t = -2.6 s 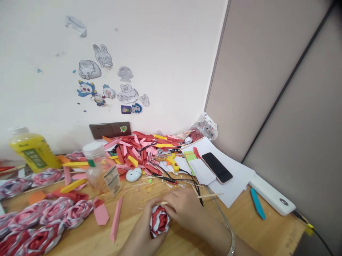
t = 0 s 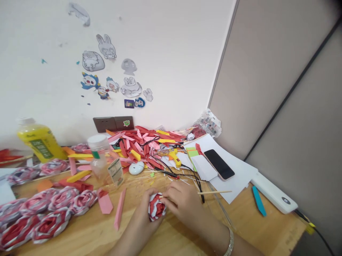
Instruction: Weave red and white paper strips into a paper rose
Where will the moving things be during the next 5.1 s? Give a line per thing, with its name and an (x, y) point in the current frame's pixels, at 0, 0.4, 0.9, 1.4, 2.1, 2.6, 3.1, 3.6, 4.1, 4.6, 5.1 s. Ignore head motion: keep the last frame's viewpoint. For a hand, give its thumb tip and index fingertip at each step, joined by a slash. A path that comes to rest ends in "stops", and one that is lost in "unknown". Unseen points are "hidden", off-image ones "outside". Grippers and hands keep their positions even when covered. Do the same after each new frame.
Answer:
thin wooden stick: (203, 193) (204, 198) (204, 197) (202, 195) (202, 198) (202, 195) (202, 196) (205, 200) (201, 190) (202, 194) (199, 187)
left hand: (161, 211)/(159, 195) (163, 211)/(161, 196) (163, 212)/(162, 197) (164, 212)/(163, 197) (162, 212)/(163, 197) (162, 212)/(162, 196) (163, 213)/(163, 198) (163, 216)/(162, 193) (166, 220)/(164, 195) (168, 219)/(167, 197) (167, 218)/(167, 198)
right hand: (161, 199)/(165, 201) (162, 197)/(163, 201) (162, 199)/(165, 202) (162, 200)/(164, 198) (163, 199)/(162, 202) (163, 199)/(163, 201) (164, 198)/(163, 199) (164, 194)/(165, 194) (162, 202)/(159, 205) (161, 204)/(162, 207) (163, 203)/(165, 204)

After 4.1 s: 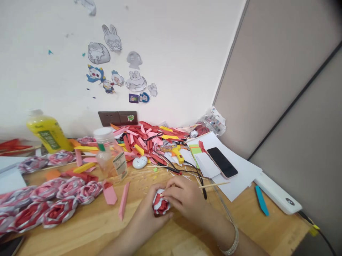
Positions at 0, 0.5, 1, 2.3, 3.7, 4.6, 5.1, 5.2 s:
left hand: (169, 213)/(167, 190) (170, 213)/(170, 191) (169, 212)/(170, 192) (170, 209)/(167, 192) (166, 214)/(168, 193) (167, 217)/(170, 198) (166, 214)/(168, 194) (166, 215)/(168, 195)
right hand: (165, 196)/(163, 199) (164, 197)/(165, 200) (166, 197)/(168, 198) (171, 199)/(161, 194) (169, 207)/(161, 205) stops

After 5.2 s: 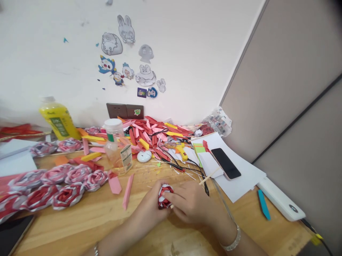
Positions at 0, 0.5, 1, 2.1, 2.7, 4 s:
red and white paper rose: (166, 196) (163, 190) (162, 188) (160, 187) (163, 188) (163, 190)
left hand: (168, 208)/(171, 189) (171, 201)/(166, 181) (167, 197)/(166, 183) (170, 194)/(166, 180) (169, 197)/(167, 180) (172, 198)/(168, 182)
right hand: (173, 202)/(165, 197) (174, 200)/(165, 194) (171, 202)/(161, 195) (177, 195)/(166, 186) (175, 197)/(167, 194) (176, 197)/(166, 189)

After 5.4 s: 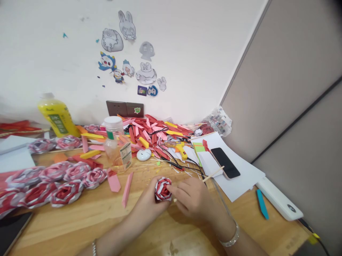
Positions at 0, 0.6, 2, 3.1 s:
red and white paper rose: (163, 189) (162, 188) (153, 179) (158, 176)
thin wooden stick: (206, 179) (208, 179) (200, 188) (189, 216)
left hand: (170, 198)/(169, 184) (169, 197)/(166, 180) (164, 185)/(153, 171) (162, 186)/(159, 168)
right hand: (176, 193)/(167, 189) (178, 189)/(168, 182) (168, 186)/(159, 178) (161, 189)/(161, 169)

